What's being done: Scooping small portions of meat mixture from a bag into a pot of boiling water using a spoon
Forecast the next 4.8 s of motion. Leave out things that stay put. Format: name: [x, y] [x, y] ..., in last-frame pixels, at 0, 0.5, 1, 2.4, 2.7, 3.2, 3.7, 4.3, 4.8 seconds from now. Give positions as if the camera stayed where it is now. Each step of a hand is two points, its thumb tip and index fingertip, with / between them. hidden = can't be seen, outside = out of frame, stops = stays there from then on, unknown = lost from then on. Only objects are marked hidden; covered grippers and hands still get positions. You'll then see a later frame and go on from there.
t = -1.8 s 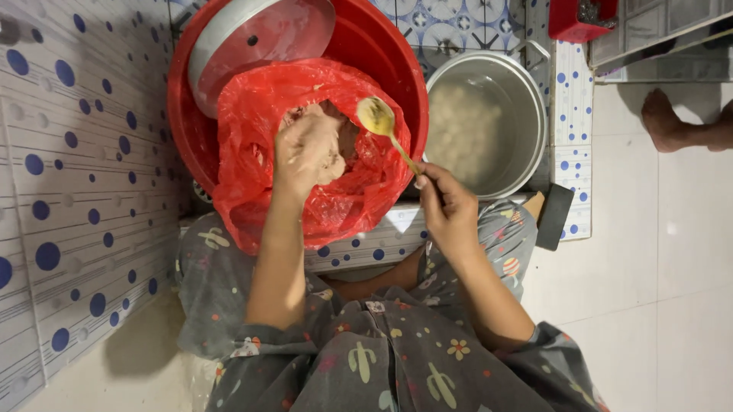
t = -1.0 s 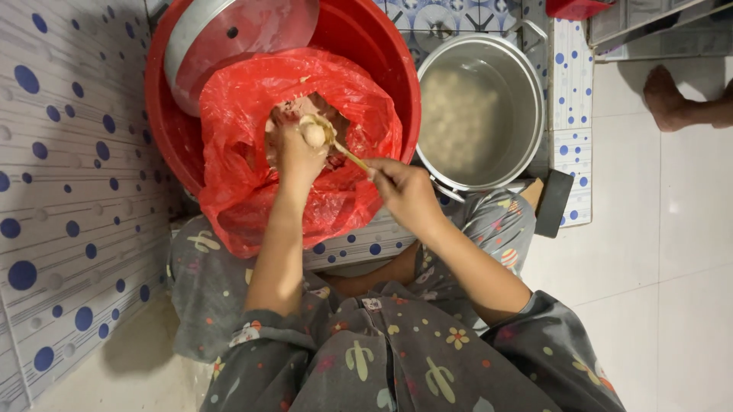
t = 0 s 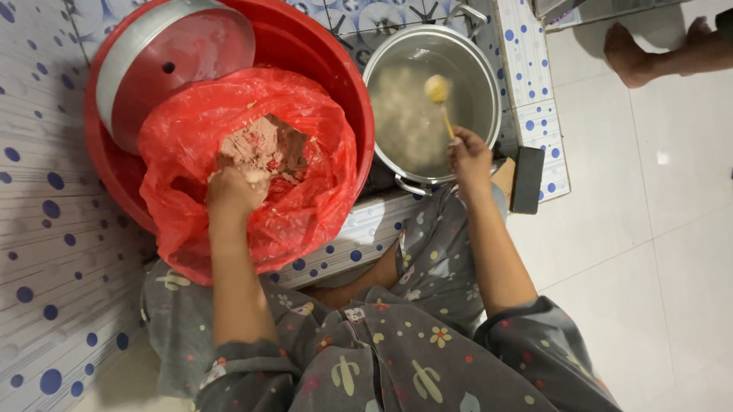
gold spoon: [442, 105] [548, 137] [534, 158] [427, 118] [427, 117] [424, 122] [325, 138] [265, 175] [393, 128]
handful of meat mixture: [246, 183] [222, 167] [234, 171] [243, 170] [247, 174] [247, 178] [234, 167] [255, 175] [262, 167]
small meatball: hidden hidden hidden hidden hidden [232, 167] [242, 164] [253, 160] [376, 114]
left hand: [266, 183]/[249, 181] [175, 156]/[215, 157] [236, 151]/[223, 143] [263, 153]/[249, 144] [257, 154]/[244, 150] [271, 154]/[250, 165] [276, 152]/[252, 138] [274, 159]/[271, 157] [278, 154]/[272, 161]
right hand: [458, 139]/[454, 130] [547, 175]/[542, 172] [537, 183]/[532, 187] [435, 154]/[431, 158] [436, 155]/[431, 154] [436, 158]/[429, 162] [367, 174]/[357, 170] [318, 200]/[303, 192] [419, 156]/[414, 151]

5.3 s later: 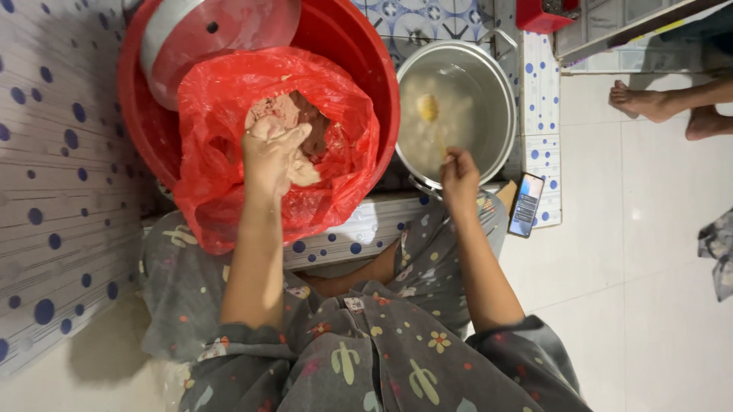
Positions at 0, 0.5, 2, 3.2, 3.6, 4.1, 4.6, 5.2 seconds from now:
gold spoon: [434, 124] [339, 177] [374, 158] [323, 149] [341, 164] [427, 157] [348, 182] [374, 158]
handful of meat mixture: [289, 154] [294, 141] [283, 150] [293, 163] [289, 147] [288, 145] [298, 168] [258, 133]
small meatball: hidden hidden hidden [289, 141] [323, 147] hidden hidden hidden
left hand: [304, 125]/[279, 139] [325, 139]/[310, 130] [294, 122]/[295, 133] [321, 142]/[311, 148] [309, 148]/[305, 147] [308, 142]/[297, 149] [291, 119]/[270, 136] [287, 119]/[273, 119]
right hand: [445, 162]/[440, 154] [362, 190]/[353, 185] [395, 194]/[388, 185] [362, 184]/[348, 170] [378, 189]/[371, 181] [440, 170]/[438, 164] [381, 203]/[369, 189] [402, 185]/[395, 178]

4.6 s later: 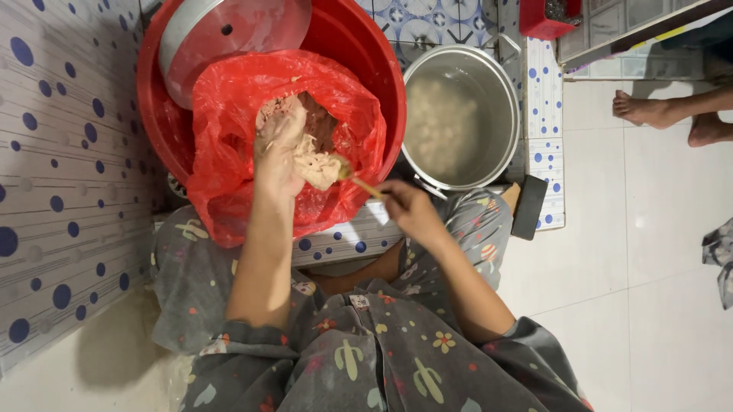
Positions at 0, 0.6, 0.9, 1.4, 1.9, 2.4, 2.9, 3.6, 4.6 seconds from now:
gold spoon: [356, 180] [382, 155] [419, 142] [385, 158] [383, 159] [383, 148] [337, 139] [431, 139] [442, 113]
handful of meat mixture: [309, 162] [271, 129] [278, 131] [305, 151] [307, 153] [308, 150] [308, 157] [300, 144] [299, 153]
small meatball: hidden hidden hidden [300, 137] [306, 140] [306, 140] [306, 140] [419, 127] hidden
left hand: [304, 114]/[283, 131] [298, 116]/[285, 116] [302, 124]/[282, 113] [339, 138]/[323, 147] [338, 142]/[329, 140] [339, 142]/[333, 137] [336, 144]/[326, 151] [317, 142]/[309, 146] [320, 124]/[292, 141]
right hand: [388, 200]/[377, 187] [410, 182]/[402, 175] [413, 185]/[411, 174] [398, 197]/[393, 182] [397, 197]/[393, 184] [404, 183]/[399, 174] [379, 173]/[368, 161] [444, 159]/[440, 152] [456, 147]/[448, 135]

